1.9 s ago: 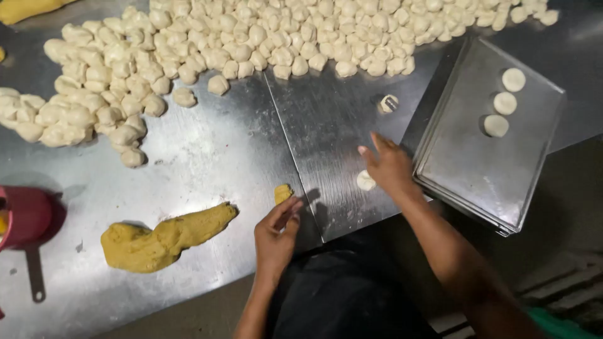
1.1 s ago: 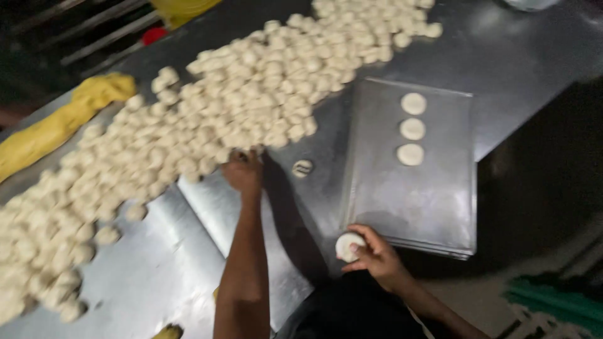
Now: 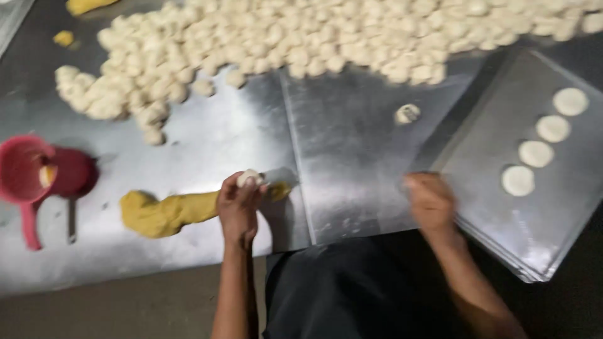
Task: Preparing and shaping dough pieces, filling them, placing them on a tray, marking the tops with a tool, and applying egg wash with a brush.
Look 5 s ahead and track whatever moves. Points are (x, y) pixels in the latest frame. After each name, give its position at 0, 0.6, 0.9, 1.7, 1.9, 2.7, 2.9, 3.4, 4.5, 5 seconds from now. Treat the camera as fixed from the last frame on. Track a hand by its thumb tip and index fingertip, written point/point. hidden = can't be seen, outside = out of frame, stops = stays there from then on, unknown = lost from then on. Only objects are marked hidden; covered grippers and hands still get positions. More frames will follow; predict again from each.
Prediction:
white dough piece: (249, 180) (259, 196) (259, 195) (357, 186) (354, 189) (343, 194) (351, 194) (335, 202) (477, 201) (488, 207)
long yellow filling roll: (174, 211) (174, 211) (174, 211) (174, 211) (174, 211) (174, 211) (174, 211) (174, 211) (174, 211) (195, 202)
small yellow filling lump: (279, 191) (279, 191) (279, 191) (279, 191) (279, 191) (279, 191) (279, 191) (279, 191) (279, 191) (243, 193)
left hand: (248, 181)/(243, 174) (258, 195)/(252, 192) (256, 193)/(258, 190) (363, 189)/(354, 173) (357, 199)/(356, 180) (311, 211)/(323, 182) (284, 214)/(290, 195) (268, 216)/(272, 204) (344, 199)/(347, 185) (207, 246)/(158, 221)
right hand: (416, 182)/(408, 180) (268, 209)/(264, 205) (314, 200)/(308, 188) (379, 186)/(364, 169) (365, 194)/(357, 177) (349, 195)/(348, 194) (350, 190)/(352, 189) (331, 168)/(357, 150) (465, 199)/(467, 188) (244, 197)/(242, 191)

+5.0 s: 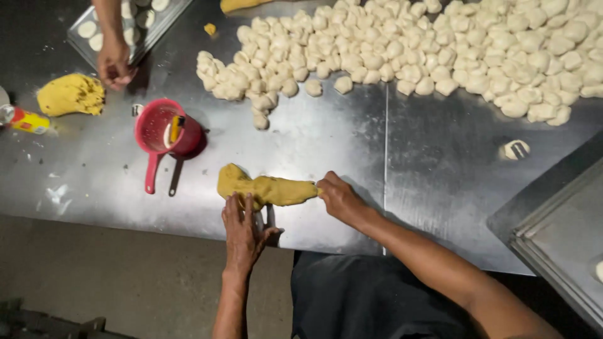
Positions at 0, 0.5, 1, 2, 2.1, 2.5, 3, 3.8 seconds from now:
long yellow filling roll: (267, 190) (264, 184) (355, 208) (362, 186) (359, 168) (343, 211) (398, 214) (376, 208)
short yellow filling roll: hidden hidden hidden hidden hidden hidden (257, 187) (229, 172)
left hand: (278, 229)/(248, 193) (262, 196)/(248, 178) (367, 249)/(359, 206) (351, 172)/(328, 145) (335, 130)/(317, 106) (306, 227)/(296, 196) (276, 177)/(274, 163) (361, 191)/(349, 164)
right hand: (320, 194)/(319, 187) (283, 192)/(275, 179) (368, 231)/(388, 205) (356, 171)/(374, 142) (362, 130)/(387, 105) (347, 229)/(360, 199) (340, 211)/(340, 194) (353, 193)/(367, 170)

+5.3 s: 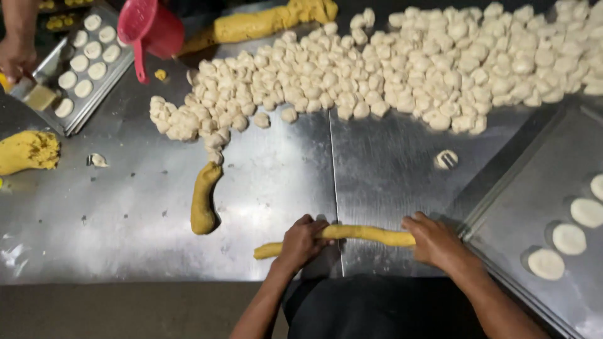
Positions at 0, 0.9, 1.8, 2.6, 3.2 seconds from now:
white dough piece: (289, 115) (275, 153) (346, 205) (392, 214) (374, 219)
long yellow filling roll: (337, 233) (300, 205) (294, 197) (296, 191) (296, 191)
left hand: (331, 242)/(328, 224) (270, 151)/(269, 142) (353, 206)/(352, 202) (395, 221)/(388, 207) (350, 234)/(358, 204)
right hand: (418, 237)/(404, 215) (321, 216)/(342, 194) (404, 202)/(402, 201) (405, 229)/(401, 204) (370, 223)/(380, 207)

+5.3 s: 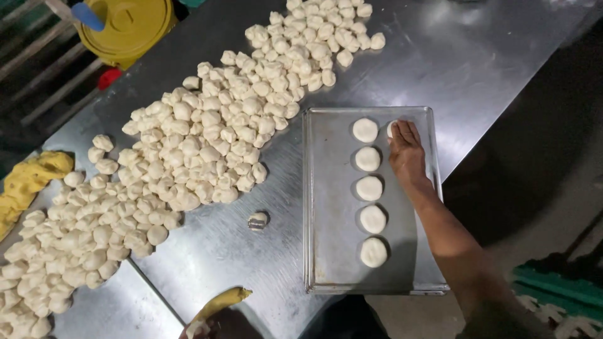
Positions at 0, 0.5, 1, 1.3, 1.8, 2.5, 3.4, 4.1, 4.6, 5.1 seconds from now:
white dough piece: hidden outside outside outside (261, 314) (279, 308) (263, 310) (268, 316) (344, 241) (341, 132)
long yellow filling roll: (221, 302) (221, 302) outside outside stops
right hand: (390, 139)/(392, 127) (318, 257)/(309, 258) (225, 329)/(221, 322) (251, 309)/(250, 303) (272, 313)/(267, 299) (282, 314)/(265, 309) (266, 321)/(266, 318) (235, 295)/(239, 259) (355, 237)/(344, 227) (338, 146)/(340, 126)

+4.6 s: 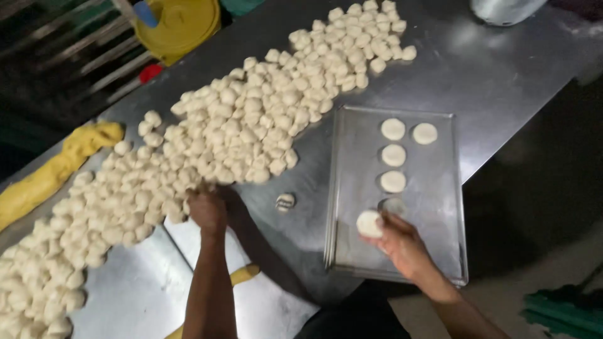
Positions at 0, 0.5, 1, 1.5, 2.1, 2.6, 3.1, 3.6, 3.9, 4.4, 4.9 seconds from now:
white dough piece: (369, 224) (375, 126) (370, 125) stops
white dough piece: hidden (229, 290) (212, 315) outside (279, 286) (297, 267) (281, 285) (319, 261) (342, 246) (381, 221) (430, 164)
long yellow filling roll: (240, 276) (240, 276) (240, 276) (206, 314) (208, 306) (208, 306) (208, 306) (208, 306) (208, 306) (208, 306) hidden
left hand: (215, 187)/(204, 179) (225, 292)/(226, 284) (211, 319)/(203, 307) outside (290, 302)/(277, 281) (292, 281)/(289, 272) (244, 337)/(235, 304) outside (203, 294)/(202, 285) (173, 196)/(169, 193) (232, 268)/(232, 266)
right hand: (380, 221)/(370, 212) (370, 139)/(375, 120) (306, 243)/(296, 238) (255, 282)/(252, 278) (290, 285)/(282, 267) (300, 268)/(290, 267) (284, 285)/(281, 285) (252, 262)/(256, 233) (258, 259)/(264, 234) (398, 214)/(383, 212) (428, 173)/(430, 160)

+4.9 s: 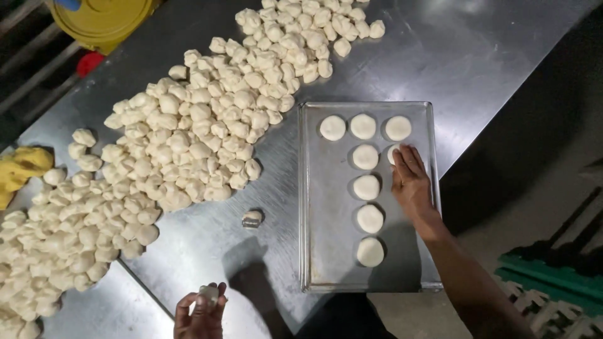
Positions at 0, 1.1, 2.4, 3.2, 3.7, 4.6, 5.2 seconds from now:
white dough piece: (396, 155) (396, 132) stops
white dough piece: (208, 297) outside (251, 299) (269, 291) (285, 288) (333, 122) (333, 122)
left hand: (200, 298)/(200, 296) outside (245, 337)/(223, 310) outside (134, 232)/(125, 242) outside outside
right hand: (394, 166)/(394, 153) (223, 303)/(216, 301) (256, 314)/(238, 309) (226, 278)/(229, 248) (279, 293)/(279, 279) (316, 151)/(307, 146) (203, 306)/(195, 305)

